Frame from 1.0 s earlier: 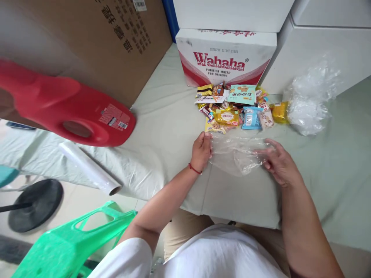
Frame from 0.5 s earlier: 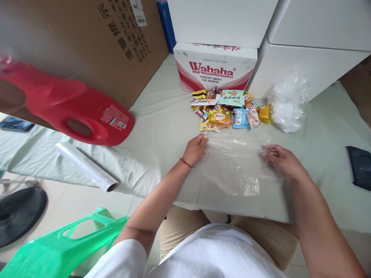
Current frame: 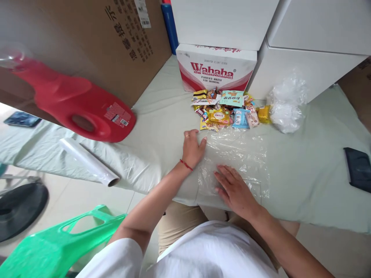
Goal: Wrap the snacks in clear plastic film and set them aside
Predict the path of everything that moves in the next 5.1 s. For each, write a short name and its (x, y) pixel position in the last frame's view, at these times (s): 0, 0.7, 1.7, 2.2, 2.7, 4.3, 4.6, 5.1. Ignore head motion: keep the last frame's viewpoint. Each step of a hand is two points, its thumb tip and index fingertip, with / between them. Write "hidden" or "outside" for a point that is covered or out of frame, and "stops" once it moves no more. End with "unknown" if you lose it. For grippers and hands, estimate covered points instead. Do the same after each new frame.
clear plastic film sheet: (237, 160) (230, 164) (228, 166) stops
pink and white snack packet: (252, 118) (252, 118) (251, 120) (249, 128) (264, 124) (231, 159) stops
left hand: (203, 139)/(200, 134) (216, 145)/(218, 137) (215, 144)/(215, 134) stops
right hand: (218, 187)/(213, 175) (256, 162)/(257, 151) (252, 125)/(248, 112) (257, 132)/(265, 122) (260, 127)/(262, 124) (256, 105)/(257, 104) (248, 106)/(255, 105) (275, 103)/(274, 100)

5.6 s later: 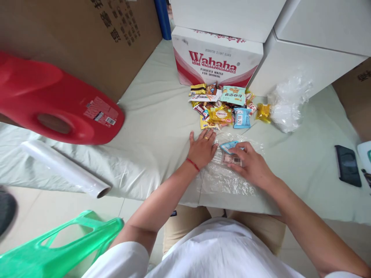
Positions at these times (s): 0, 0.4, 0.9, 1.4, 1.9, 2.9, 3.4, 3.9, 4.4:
clear plastic film sheet: (231, 171) (231, 171) (231, 171) (231, 171) (231, 171) (231, 171) (231, 171) (235, 164) (230, 150)
blue biscuit packet: (230, 146) (231, 146) (231, 145) (230, 146) (230, 144) (231, 155) stops
left hand: (217, 144)/(217, 134) (216, 144)/(217, 134) (217, 144)/(217, 133) (217, 145)/(217, 133) (217, 145)/(219, 135) (217, 144)/(218, 135) (209, 139)/(212, 134) (202, 184)/(205, 182) (199, 146)/(200, 147)
right hand: (229, 163)/(227, 151) (234, 155)/(228, 137) (231, 154)/(225, 140) (231, 144)/(224, 138) (228, 150)/(224, 143) (229, 165)/(227, 152) (252, 192)/(246, 182) (257, 181)/(253, 181) (252, 149)/(251, 152)

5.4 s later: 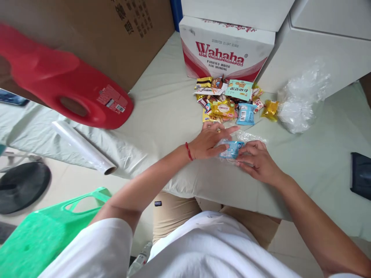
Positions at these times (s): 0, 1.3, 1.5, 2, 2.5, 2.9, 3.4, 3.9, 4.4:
blue biscuit packet: (232, 150) (231, 152) (232, 151) (240, 150) (242, 150) (239, 150) (230, 148) stops
left hand: (226, 147)/(238, 130) (186, 139)/(188, 135) (220, 163)/(230, 157) (230, 153)/(236, 147) (234, 151)/(237, 148) (232, 153)/(236, 150) (225, 153)/(228, 156) (213, 144)/(213, 136) (232, 149)/(218, 128)
right hand: (238, 164)/(235, 161) (236, 144)/(236, 146) (236, 144)/(236, 146) (244, 132)/(245, 136) (236, 127)/(234, 128) (241, 142)/(232, 140) (237, 156)/(222, 151) (239, 158)/(223, 156) (237, 157)/(228, 160)

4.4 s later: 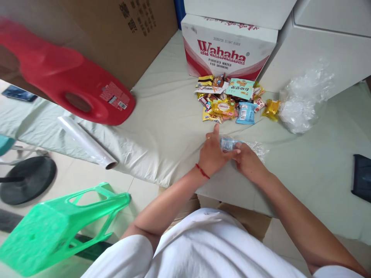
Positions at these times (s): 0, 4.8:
clear plastic film sheet: (233, 145) (344, 124)
blue biscuit packet: (228, 144) (336, 125)
right hand: (236, 156)/(227, 159) (248, 147)/(246, 147)

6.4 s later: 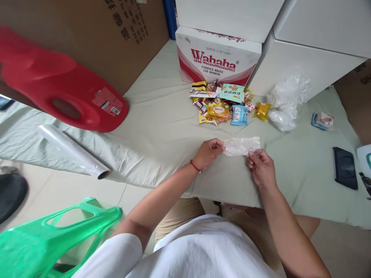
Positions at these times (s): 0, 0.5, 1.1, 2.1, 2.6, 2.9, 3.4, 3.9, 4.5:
clear plastic film sheet: (241, 146) (239, 148) (229, 150) (232, 146) (231, 140) (231, 140) (238, 141) (239, 146) (236, 150)
left hand: (227, 149)/(222, 149) (227, 149)/(220, 149) (229, 153)/(222, 135) (223, 142)/(218, 145) (232, 156)/(230, 151) (221, 141)/(219, 148) (208, 134)/(205, 138) (209, 133)/(204, 135) (218, 154)/(220, 155)
right hand: (249, 152)/(251, 154) (260, 158)/(259, 151) (237, 149)/(236, 151) (246, 151)/(244, 151) (235, 149)/(235, 149) (239, 148)/(240, 147) (265, 153)/(267, 153) unknown

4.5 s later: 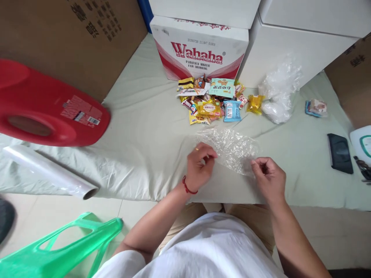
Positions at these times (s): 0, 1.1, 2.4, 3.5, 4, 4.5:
clear plastic film sheet: (232, 150) (223, 150) (226, 155) (241, 151) (241, 153) (243, 158)
left hand: (213, 157)/(216, 158) (236, 165)/(234, 170) (210, 141)/(209, 149) (211, 158)/(214, 147) (203, 155)/(209, 145) (230, 155)/(234, 154)
right hand: (251, 162)/(252, 166) (244, 169)/(244, 160) (241, 143)/(241, 146) (271, 139)/(271, 137) (207, 176)/(204, 159) (206, 179)/(201, 165)

